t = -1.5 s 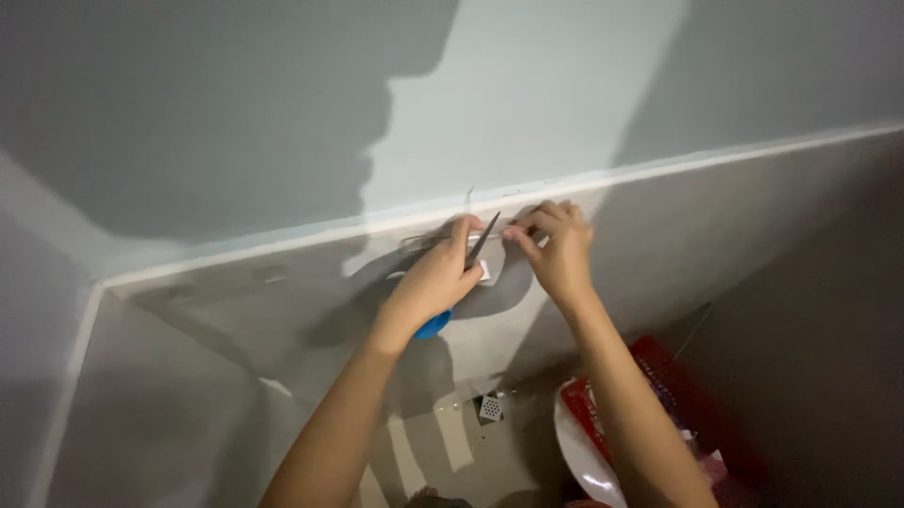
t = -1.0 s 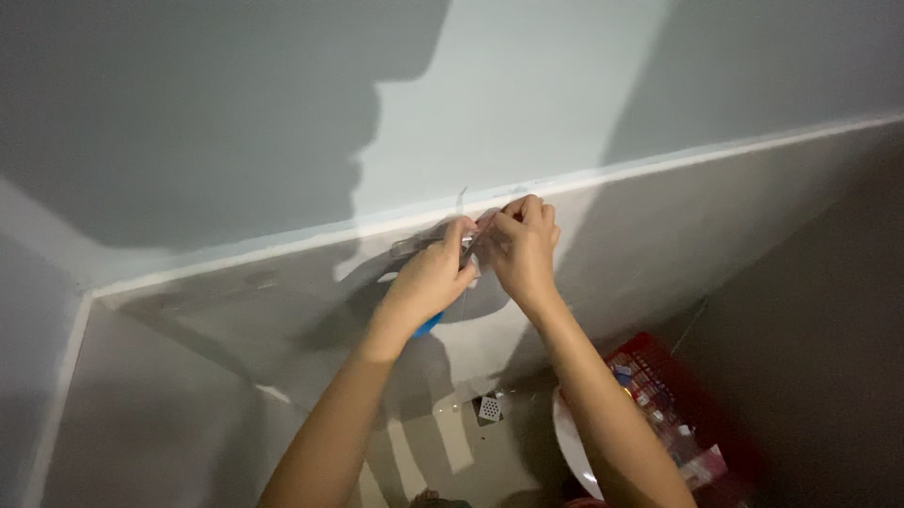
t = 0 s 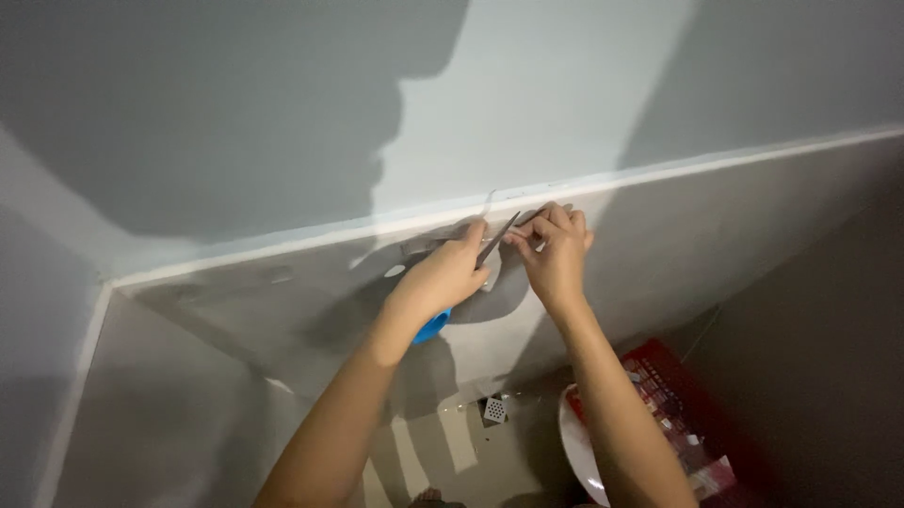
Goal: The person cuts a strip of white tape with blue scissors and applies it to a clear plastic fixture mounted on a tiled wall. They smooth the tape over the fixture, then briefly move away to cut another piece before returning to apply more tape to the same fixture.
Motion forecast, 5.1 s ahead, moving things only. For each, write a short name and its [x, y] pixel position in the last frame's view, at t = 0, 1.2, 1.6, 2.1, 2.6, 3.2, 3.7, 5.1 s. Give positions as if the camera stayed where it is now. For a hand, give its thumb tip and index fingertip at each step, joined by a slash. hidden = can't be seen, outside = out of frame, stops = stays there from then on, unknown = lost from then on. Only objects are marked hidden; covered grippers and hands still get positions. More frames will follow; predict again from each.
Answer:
blue-handled scissors: [460, 285] [456, 282] [460, 286] [446, 284] [458, 287] [473, 306] [488, 289] [487, 284]
roll of white tape: [483, 281] hidden [484, 281] [484, 282] [484, 282] [502, 289] [513, 262] [513, 266]
strip of white tape: [497, 237] [497, 237] [501, 238] [494, 238] [505, 234] [504, 235] [517, 240] [515, 240]
left hand: [485, 269]/[479, 227] [475, 270]/[477, 225] [484, 269]/[486, 221] [467, 266]/[474, 224] [478, 272]/[478, 225] [508, 254]/[511, 267] [516, 241]/[518, 249] [511, 250]/[518, 250]
right hand: [502, 239]/[520, 239] [511, 236]/[520, 234] [514, 234]/[516, 233] [506, 236]/[502, 229] [516, 233]/[520, 229] [522, 237]/[525, 230] [527, 242]/[525, 235] [523, 241]/[519, 235]

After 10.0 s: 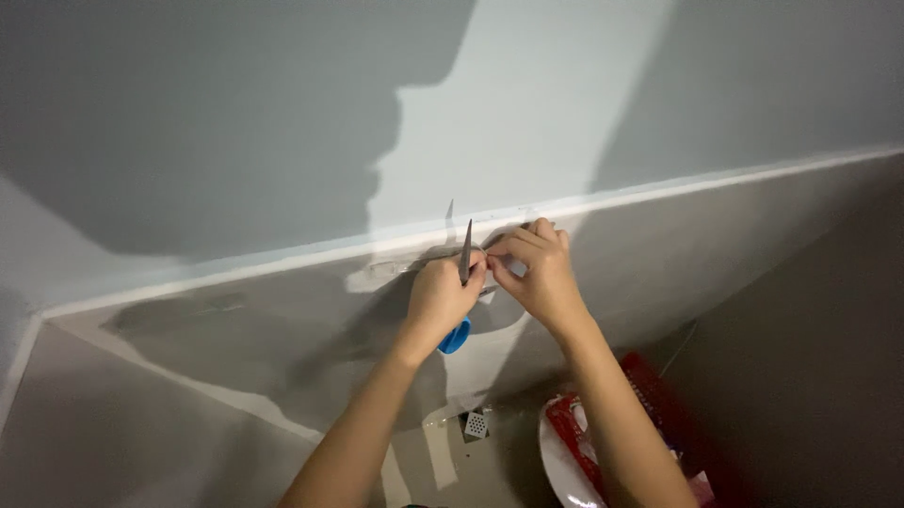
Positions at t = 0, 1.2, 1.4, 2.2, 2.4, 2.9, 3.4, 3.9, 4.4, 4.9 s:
blue-handled scissors: [460, 299] [460, 304] [462, 310] [418, 387] [410, 387] [410, 393] [415, 384] [407, 384] [397, 387] [389, 383]
roll of white tape: [484, 291] [486, 289] [486, 293] [457, 350] [452, 348] [444, 356] [454, 350] [450, 351] [440, 355] [426, 359]
strip of white tape: [484, 254] [484, 252] [522, 230] [465, 332] [460, 332] [449, 343] [465, 339] [458, 338] [448, 331] [435, 320]
left hand: [484, 264]/[482, 266] [485, 269]/[486, 268] [484, 273]/[485, 271] [449, 336]/[455, 331] [441, 338]/[447, 332] [445, 343]/[444, 350] [453, 339]/[443, 343] [451, 351]/[444, 338] [434, 340]/[431, 350] [423, 344]/[425, 332]
right hand: [490, 262]/[491, 256] [493, 251]/[496, 250] [539, 240]/[534, 240] [490, 339]/[497, 336] [501, 332]/[490, 316] [458, 350]/[463, 332] [486, 332]/[485, 333] [478, 342]/[475, 335] [459, 336]/[456, 315] [468, 269]/[466, 261]

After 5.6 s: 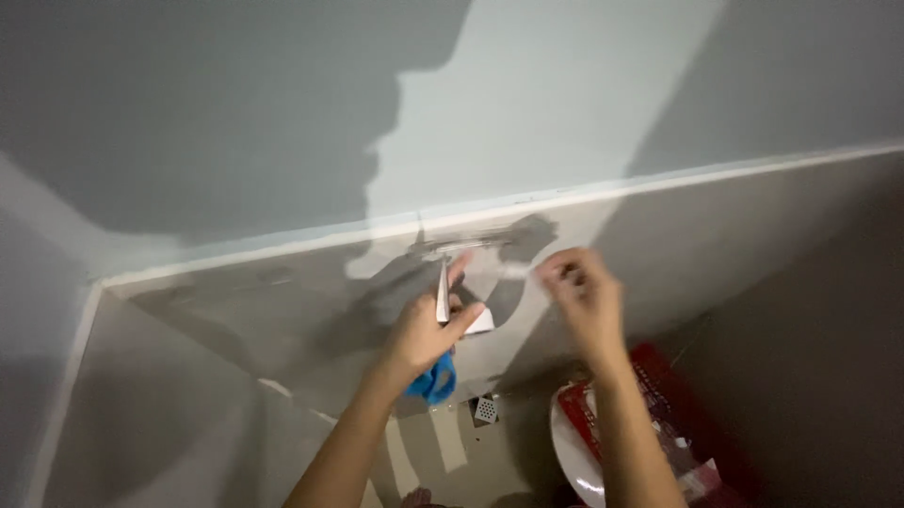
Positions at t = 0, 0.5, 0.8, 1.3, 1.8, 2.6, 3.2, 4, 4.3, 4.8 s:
blue-handled scissors: [439, 347] [457, 309] [456, 312] [459, 309] [456, 310] [463, 295] [465, 303] [460, 311] [461, 307] [467, 300]
roll of white tape: [475, 320] [481, 298] hidden hidden hidden hidden [493, 291] [488, 299] stops
strip of white tape: [517, 270] [525, 222] [505, 226] [501, 234] [502, 230] [509, 223] stops
left hand: [482, 309]/[465, 252] [488, 289]/[490, 234] [478, 293]/[485, 235] [480, 290]/[483, 230] [477, 295]/[480, 235] [484, 276]/[490, 218] [494, 280]/[497, 223] [488, 288]/[491, 230] [487, 286]/[489, 223] [486, 286]/[485, 221]
right hand: [545, 275]/[547, 272] [553, 225]/[553, 226] [522, 222]/[528, 221] [520, 218]/[528, 218] [522, 230]/[526, 230] [517, 221]/[557, 225] [543, 223]/[547, 216] [539, 230]/[540, 228] [536, 226]/[539, 222] [535, 217]/[559, 221]

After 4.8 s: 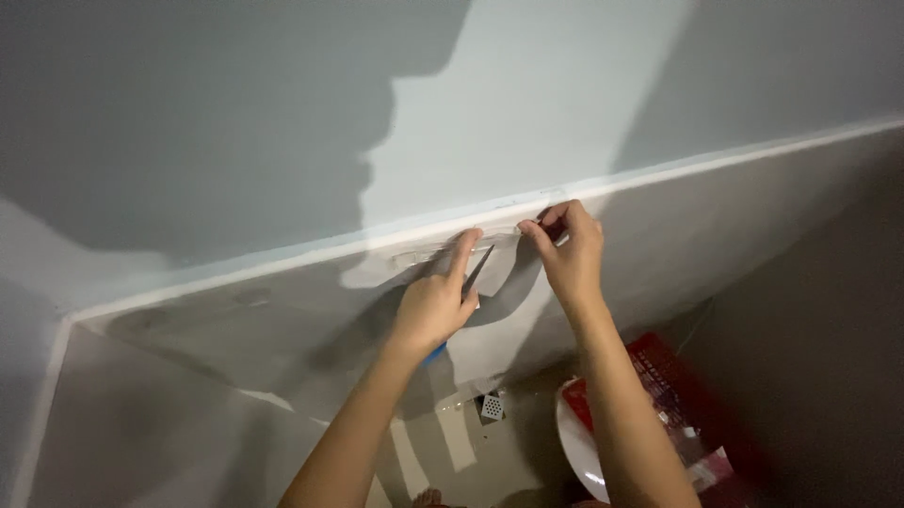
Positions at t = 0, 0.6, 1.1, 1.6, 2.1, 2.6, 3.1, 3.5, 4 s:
blue-handled scissors: [455, 310] [442, 328] [446, 318] [455, 309] [439, 310] [437, 313] [430, 313] [432, 322] [432, 326]
strip of white tape: [499, 231] [499, 246] [492, 237] [494, 237] [496, 234] [494, 233] [484, 247] stops
left hand: [474, 294]/[468, 228] [467, 307]/[470, 244] [469, 298]/[466, 231] [474, 294]/[468, 227] [465, 293]/[478, 228] [465, 290]/[471, 235] [462, 290]/[461, 229] [460, 303]/[470, 248] [458, 308]/[468, 253]
right hand: [520, 222]/[544, 224] [521, 240]/[527, 232] [508, 233]/[518, 232] [506, 242]/[538, 226] [505, 228]/[538, 226] [506, 233]/[519, 230] [510, 247]/[517, 240] [512, 243]/[506, 237] [507, 256]/[500, 247]

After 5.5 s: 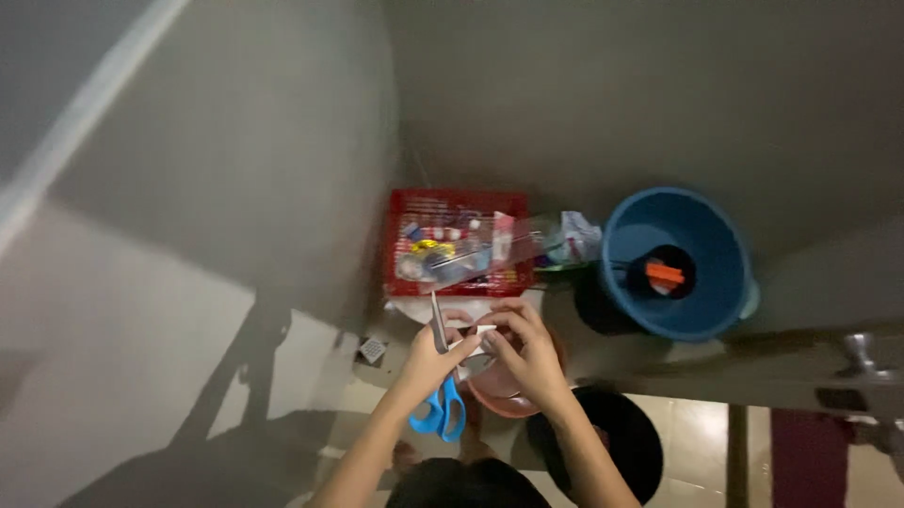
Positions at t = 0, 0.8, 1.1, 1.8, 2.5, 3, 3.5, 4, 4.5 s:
blue-handled scissors: [441, 380] [508, 373] [510, 418] [531, 419] [532, 409] [522, 389] [509, 392] [519, 410] [576, 461]
roll of white tape: [473, 353] [543, 354] [552, 425] [574, 413] [569, 407] [553, 384] [546, 386] [559, 417] [620, 461]
strip of white tape: [484, 332] [566, 346] [581, 390] [603, 386] [597, 385] [567, 362] [562, 355] [580, 393] [636, 440]
left hand: [476, 338]/[468, 324] [548, 337]/[545, 330] [567, 371]/[570, 397] [587, 398]/[585, 387] [592, 395]/[588, 389] [570, 361]/[565, 364] [553, 349]/[550, 363] [574, 389]/[571, 408] [639, 446]/[626, 453]
right hand: [490, 336]/[484, 322] [573, 358]/[577, 344] [596, 400]/[606, 394] [619, 410]/[619, 406] [609, 391]/[620, 383] [573, 366]/[574, 363] [576, 359]/[574, 353] [602, 394]/[589, 378] [651, 444]/[650, 440]

